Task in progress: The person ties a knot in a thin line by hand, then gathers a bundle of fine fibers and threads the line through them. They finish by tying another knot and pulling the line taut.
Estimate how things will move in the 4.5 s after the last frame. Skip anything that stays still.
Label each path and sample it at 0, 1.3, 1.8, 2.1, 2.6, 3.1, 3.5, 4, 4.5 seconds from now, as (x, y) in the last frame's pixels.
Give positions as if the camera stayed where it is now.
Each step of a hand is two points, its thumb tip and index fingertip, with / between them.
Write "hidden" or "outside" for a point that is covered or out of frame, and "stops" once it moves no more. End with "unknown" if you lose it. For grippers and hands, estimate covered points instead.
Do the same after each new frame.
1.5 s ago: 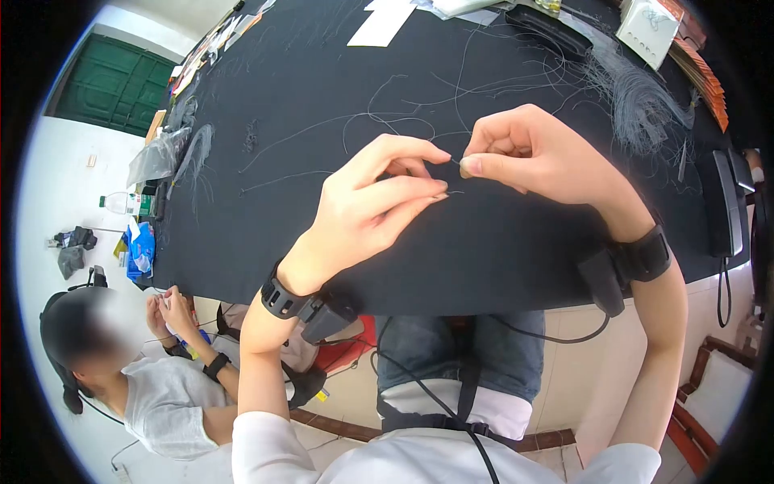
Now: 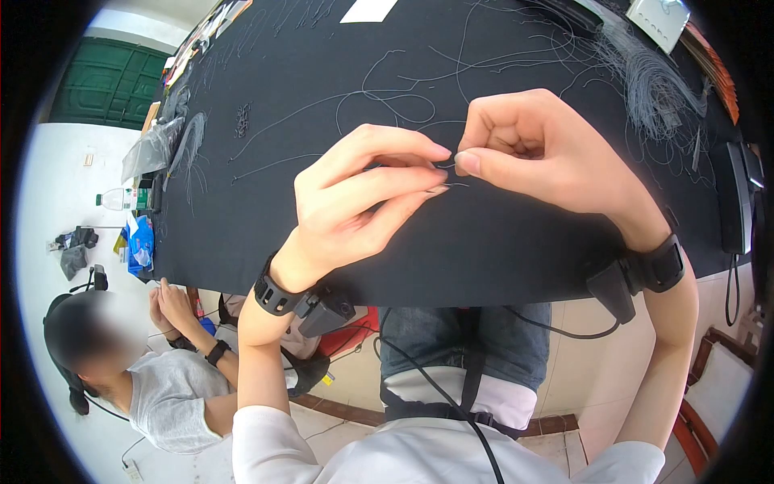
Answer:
right hand: (465, 165)/(476, 174) (464, 171)/(479, 182) (462, 170)/(480, 180) (462, 169)/(471, 178) (463, 171)/(473, 178) (468, 161)/(481, 165) (465, 160)/(470, 162) (463, 179)/(469, 180) (465, 154)/(469, 160)

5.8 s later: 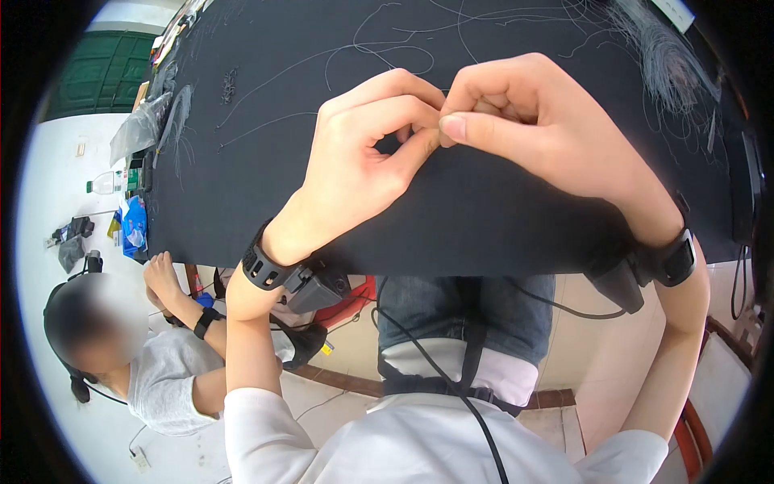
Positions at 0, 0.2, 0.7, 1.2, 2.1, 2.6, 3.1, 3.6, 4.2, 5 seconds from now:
thin gray line: (441, 136) (457, 128) (462, 119) (464, 108) (500, 57) (522, 48) (473, 71) (433, 95) (436, 107) (437, 100)
left hand: (433, 126)/(442, 124) (443, 130)/(447, 126) (451, 136)/(455, 129) (445, 131)/(449, 125) (416, 90)/(422, 94) (422, 101)/(426, 105) (409, 89)/(413, 89) (419, 102)/(425, 106) (421, 111)/(429, 108) (416, 105)/(424, 107)
right hand: (452, 128)/(459, 138) (450, 114)/(458, 129) (460, 88)/(459, 110) (472, 73)/(469, 93) outside outside outside (443, 90)/(448, 93) (445, 103)/(447, 106) (452, 99)/(456, 102)

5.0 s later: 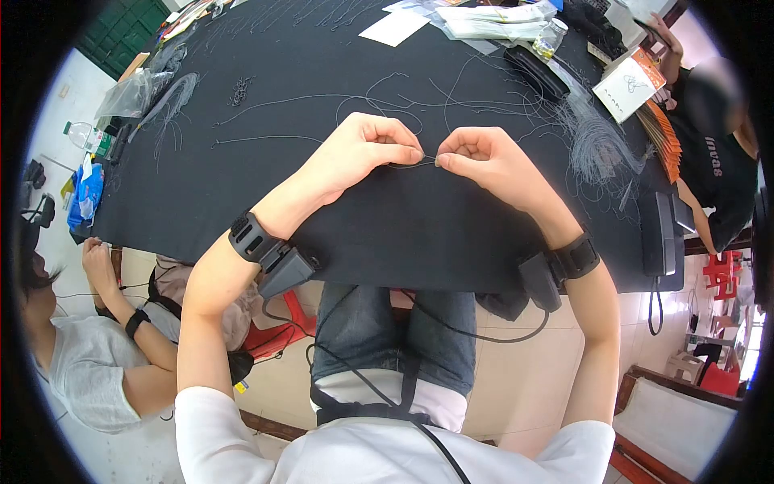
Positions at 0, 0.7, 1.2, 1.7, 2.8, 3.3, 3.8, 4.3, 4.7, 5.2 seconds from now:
thin gray line: (429, 157) (428, 148) (434, 156) (439, 147) (442, 156) (441, 160) (436, 154) (435, 154) (393, 117) (384, 122)
left hand: (417, 157)/(421, 160) (410, 139)/(413, 138) (415, 143)/(414, 140) (422, 157)/(428, 150) (417, 172)/(428, 160) (419, 174)/(428, 161) (417, 156)/(421, 151) (418, 148)/(420, 148) (376, 121)/(376, 118) (363, 121)/(362, 117)
right hand: (441, 159)/(439, 162) (511, 114)/(496, 111) (467, 128)/(468, 130) (451, 151)/(454, 152) (446, 166)/(457, 168) (445, 169)/(457, 168) (442, 165)/(447, 161) (448, 168)/(446, 169) (417, 122)/(409, 136) (404, 126)/(403, 134)

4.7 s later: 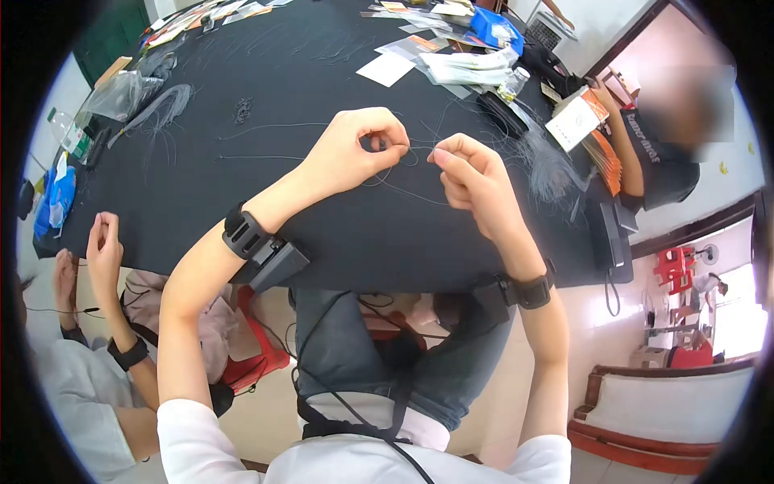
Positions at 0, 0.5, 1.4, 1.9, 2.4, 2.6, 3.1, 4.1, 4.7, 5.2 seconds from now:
thin gray line: (418, 149) (402, 152) (391, 149) (398, 160) (405, 178) (407, 180) (406, 176) (398, 178) (405, 177) (397, 172)
left hand: (401, 151)/(401, 148) (382, 150)/(383, 147) (378, 149)/(379, 145) (382, 164)/(385, 158) (387, 185)/(391, 181) (390, 187)/(394, 185) (389, 183)/(392, 180) (385, 177)/(386, 175) (390, 180)/(395, 177) (384, 171)/(389, 167)
right hand: (442, 154)/(431, 164) (420, 157)/(416, 163) (412, 166)/(403, 161) (406, 171)/(404, 174) (413, 172)/(417, 172) (413, 169)/(417, 170) (411, 165)/(416, 167) (403, 185)/(407, 188) (407, 168)/(410, 173) (399, 183)/(403, 186)

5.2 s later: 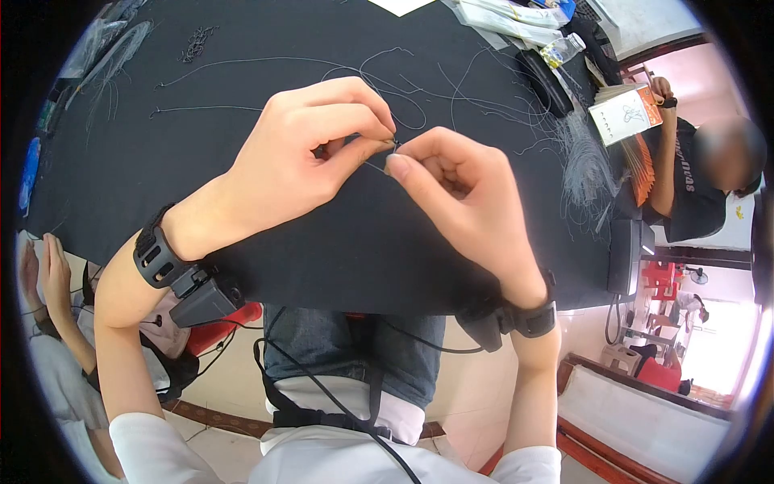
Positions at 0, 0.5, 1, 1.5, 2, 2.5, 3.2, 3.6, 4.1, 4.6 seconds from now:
thin gray line: (394, 148) (393, 177) (409, 163) (400, 145) (401, 177) (406, 179) (409, 152) (408, 118) (432, 99) (456, 101)
left hand: (374, 143)/(382, 137) (384, 167)/(379, 165) (388, 173)/(390, 169) (379, 148)/(387, 144) (382, 170)/(380, 165) (384, 180)/(382, 170) (379, 162)/(387, 155) (376, 112)/(383, 111) (368, 100)/(377, 101) (346, 56)/(355, 58)
right hand: (395, 167)/(401, 170) (400, 165)/(397, 168) (434, 130)/(411, 142) (399, 156)/(401, 163) (413, 165)/(405, 167) (410, 147)/(393, 158) (421, 129)/(405, 135) (444, 121)/(430, 135) (522, 87)/(493, 84) (602, 116)/(593, 108)

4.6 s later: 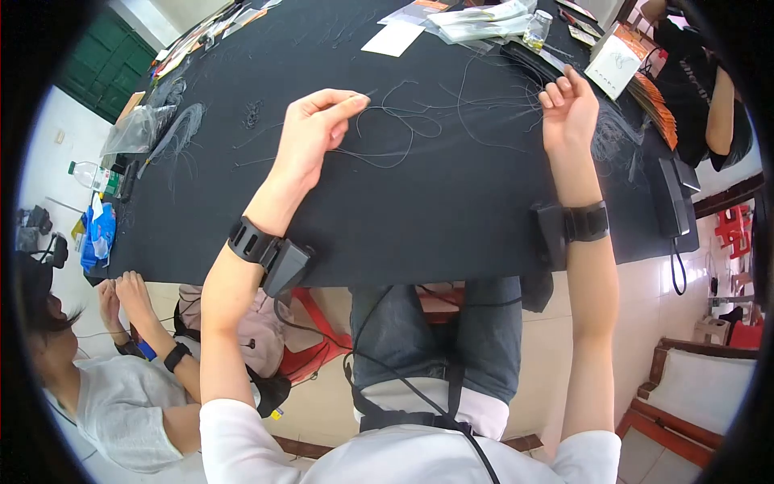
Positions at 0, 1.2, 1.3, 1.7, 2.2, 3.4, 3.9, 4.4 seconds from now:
thin gray line: (447, 106) (419, 123) (413, 121) (388, 130) (439, 119) (438, 125) (438, 129) (436, 131)
left hand: (361, 101)/(368, 100) (315, 81)/(322, 85) (290, 83)/(297, 82) (323, 61)/(332, 55) (429, 114)/(438, 118) (434, 118)/(439, 136) (432, 121)/(436, 140) (427, 123)/(429, 138)
right hand: (571, 69)/(563, 66) (508, 134)/(511, 130) (507, 135)/(509, 129) (464, 125)/(465, 124) (446, 119)/(447, 114) (450, 122)/(447, 117) (446, 126)/(445, 122) (448, 128)/(450, 126)

